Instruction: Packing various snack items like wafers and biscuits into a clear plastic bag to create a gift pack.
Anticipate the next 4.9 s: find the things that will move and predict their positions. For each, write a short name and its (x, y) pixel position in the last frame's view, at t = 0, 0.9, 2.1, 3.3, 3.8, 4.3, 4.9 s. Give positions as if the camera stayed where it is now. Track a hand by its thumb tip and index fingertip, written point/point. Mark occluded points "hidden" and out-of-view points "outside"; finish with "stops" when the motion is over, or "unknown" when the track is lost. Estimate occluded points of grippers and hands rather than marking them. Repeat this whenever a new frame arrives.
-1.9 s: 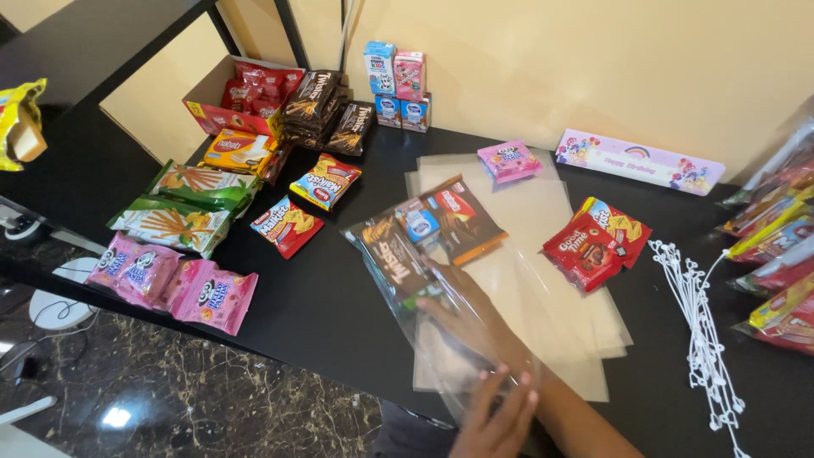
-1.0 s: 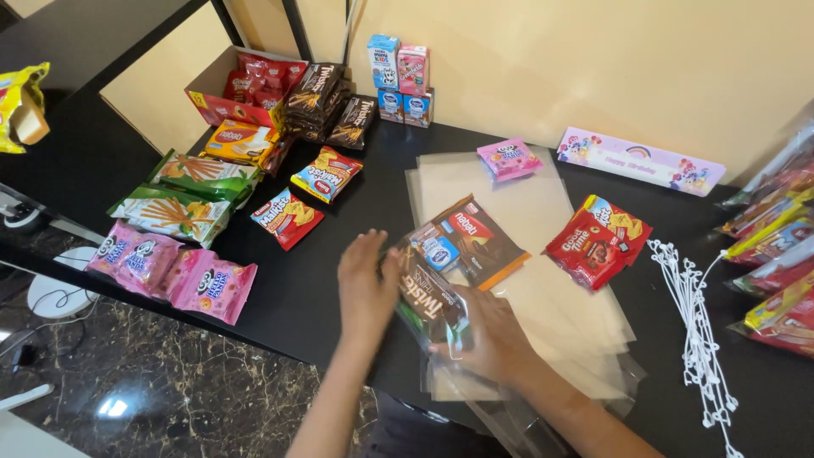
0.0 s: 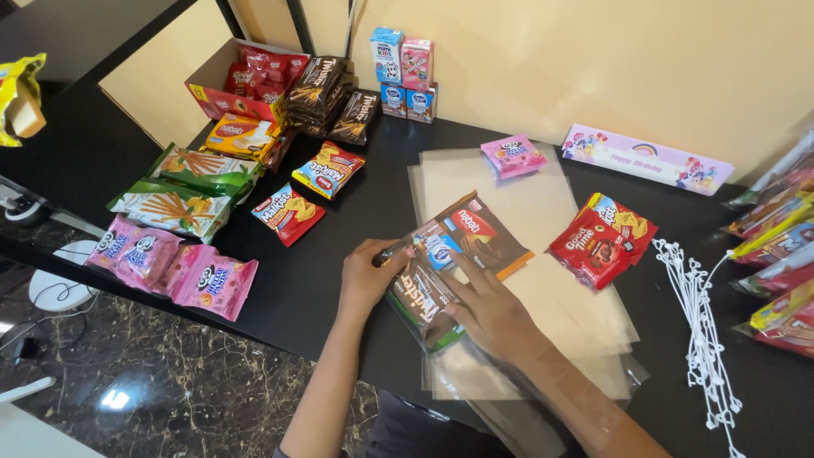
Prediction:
brown Nabati wafer pack: (485, 239) (487, 237) (497, 249) (521, 249) stops
red and yellow Malkist cracker pack: (622, 221) (622, 221) (622, 221) (622, 221) (622, 221) (619, 216) (770, 385)
left hand: (412, 256)/(401, 244) (411, 254)/(401, 245) (426, 275)/(420, 237) (427, 276)/(421, 237) outside/(571, 383) (586, 452)/(604, 435) outside/(591, 439)
right hand: (445, 305)/(440, 275) (453, 320)/(434, 285) (459, 351)/(461, 303) (492, 369)/(493, 326) (667, 292)/(663, 308) (623, 225)/(633, 199) (783, 390)/outside

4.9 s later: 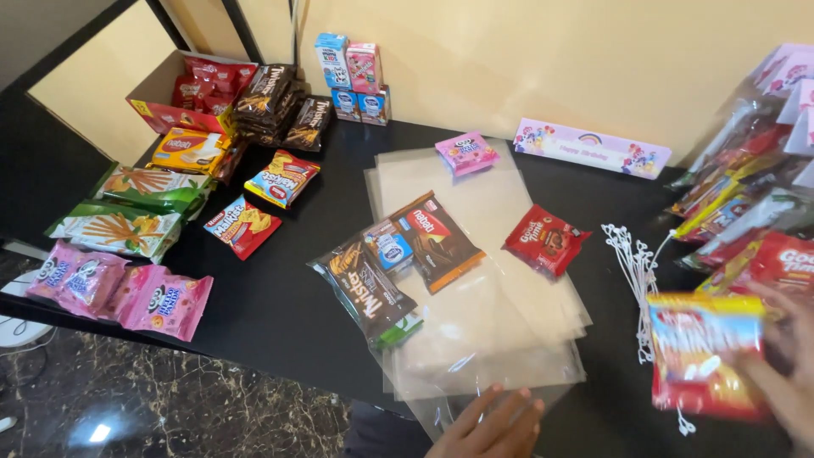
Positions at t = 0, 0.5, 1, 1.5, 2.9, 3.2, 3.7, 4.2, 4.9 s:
red and yellow Malkist cracker pack: (707, 354) (581, 445) (505, 352) (467, 276) (438, 241) (436, 235) (430, 226) stops
left hand: (531, 446)/(543, 422) (545, 445)/(553, 423) (547, 448)/(555, 427) (551, 441)/(560, 417) (558, 450)/(569, 428) (558, 453)/(571, 431) outside/(572, 437) outside/(573, 436) (553, 455)/(568, 439)
right hand: (723, 358)/(760, 291) (602, 435)/(578, 419) (533, 396)/(525, 362) (466, 319)/(487, 278) (435, 308)/(444, 265) (430, 299)/(442, 258) (418, 287)/(436, 244) (420, 286)/(436, 245) (419, 317)/(417, 290)

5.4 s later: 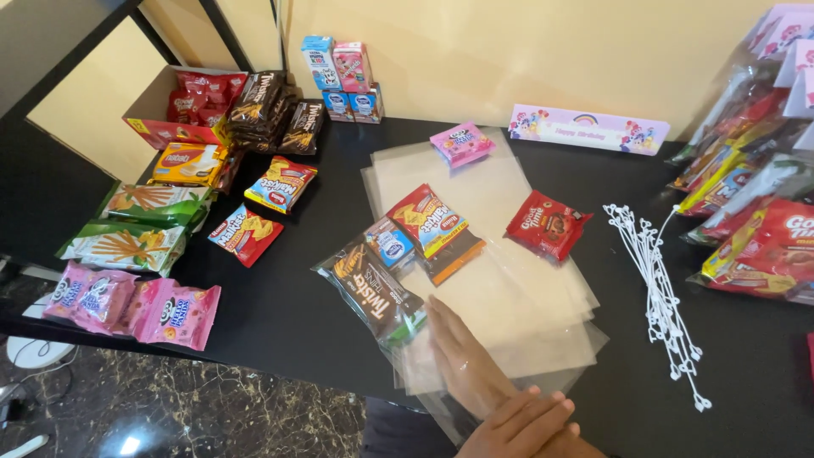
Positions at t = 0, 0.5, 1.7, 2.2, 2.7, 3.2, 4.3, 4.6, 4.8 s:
pink Hello Panda pack: (462, 145) (462, 145) (483, 143) (636, 395) (583, 446) (584, 406) (440, 293) (433, 295) (428, 292)
left hand: (566, 457)/(582, 421) (382, 324)/(386, 305) (365, 301)/(348, 282) (475, 377)/(449, 330) (530, 422)/(532, 405) (529, 427)/(538, 409) (534, 446)/(541, 416) (537, 450)/(540, 416) (531, 440)/(539, 416)
right hand: (433, 344)/(426, 305) (623, 405)/(598, 382) (475, 177)/(482, 123) (658, 408)/(615, 355) outside/(544, 410) (569, 422)/(570, 357) (434, 312)/(454, 269) (426, 307)/(437, 272) (429, 303)/(428, 270)

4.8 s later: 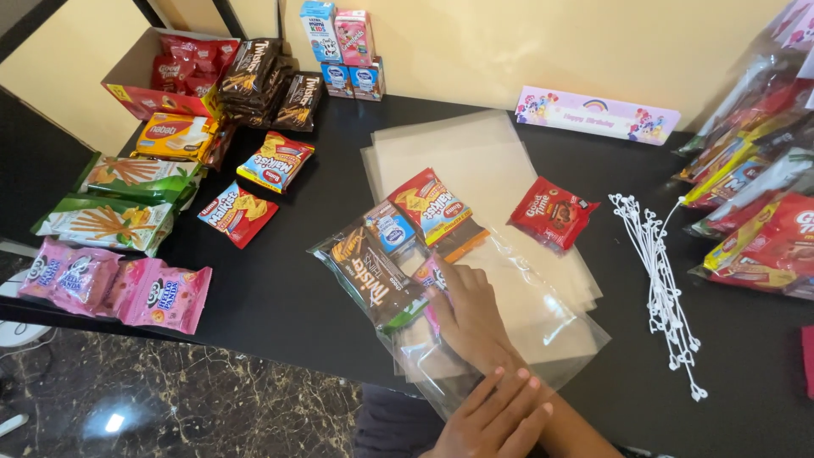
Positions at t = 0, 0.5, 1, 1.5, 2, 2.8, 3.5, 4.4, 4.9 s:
pink Hello Panda pack: (432, 280) (426, 270) (428, 277) (428, 271) (418, 261) (416, 257) (415, 256) (414, 255) (419, 261)
right hand: (433, 291)/(433, 257) (426, 281)/(433, 249) (432, 316)/(429, 273) (429, 320)/(418, 282) (422, 314)/(409, 272) (417, 311)/(406, 260) (409, 310)/(404, 258) (415, 321)/(413, 262) (409, 329)/(405, 268)

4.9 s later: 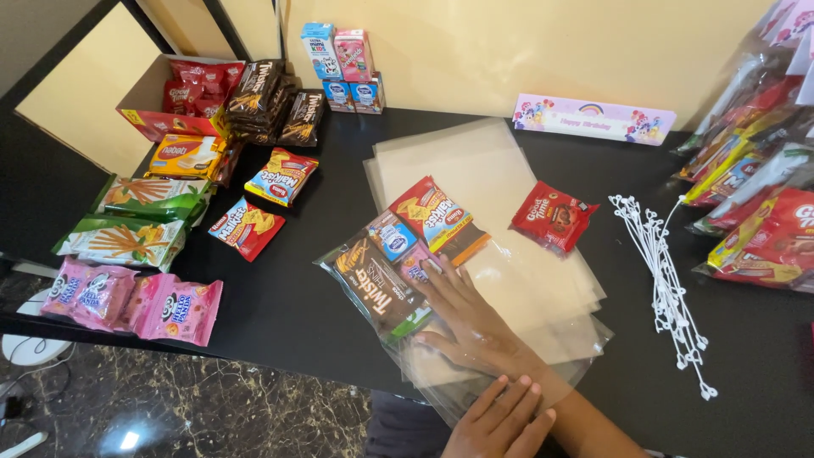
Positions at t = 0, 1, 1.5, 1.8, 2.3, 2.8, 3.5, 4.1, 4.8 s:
pink Hello Panda pack: (420, 267) (434, 274) stops
red Good Time cookie pack: (553, 218) (553, 218) (576, 234) (590, 369) (561, 403) (566, 393) (565, 385) (586, 444) (606, 414)
left hand: (542, 426)/(550, 415) (551, 437)/(557, 410) (517, 419)/(529, 393) (529, 382)/(517, 328) (542, 377)/(548, 357) (528, 382)/(532, 362) (531, 376)/(533, 373) (564, 414)/(562, 417) (563, 401)/(567, 399)
right hand: (413, 335)/(407, 276) (613, 271)/(615, 266) (606, 233)/(608, 224) (616, 329)/(616, 314) (606, 385)/(596, 361) (615, 399)/(605, 378) (602, 391)/(597, 380) (604, 402)/(594, 387) (599, 427)/(597, 362)

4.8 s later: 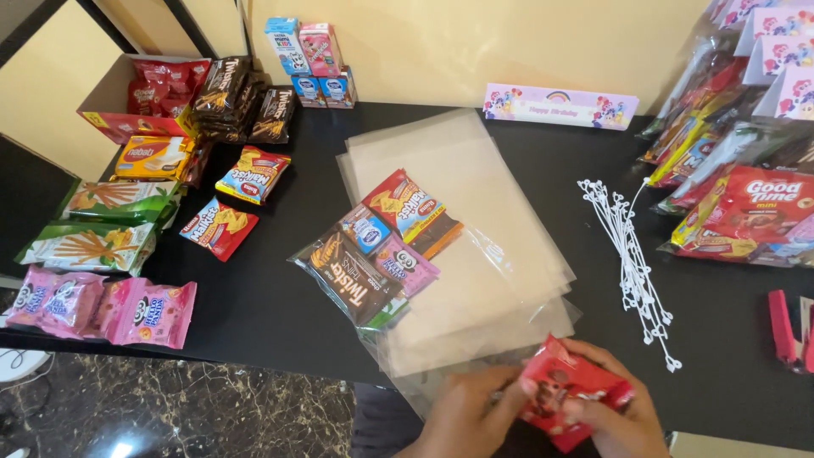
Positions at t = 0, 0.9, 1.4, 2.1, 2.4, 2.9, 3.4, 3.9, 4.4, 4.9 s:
red Good Time cookie pack: (570, 392) (677, 385) (591, 390) (555, 399) (540, 399) (533, 400) (577, 394) (586, 384) (573, 385) (570, 377)
left hand: (527, 382)/(534, 380) (518, 412)/(537, 396) (546, 414)/(534, 356) (520, 380)/(525, 353) (507, 368)/(518, 360) (495, 358)/(507, 366) (540, 406)/(532, 356) (531, 390)/(524, 370) (514, 388)/(510, 374) (519, 389)/(513, 358)
right hand: (567, 406)/(567, 344) (662, 383)/(681, 352) (565, 400)/(584, 348) (525, 406)/(533, 369) (521, 402)/(521, 372) (521, 407)/(519, 373) (540, 403)/(547, 366) (559, 383)/(556, 358) (559, 396)/(544, 357) (553, 385)/(553, 357)

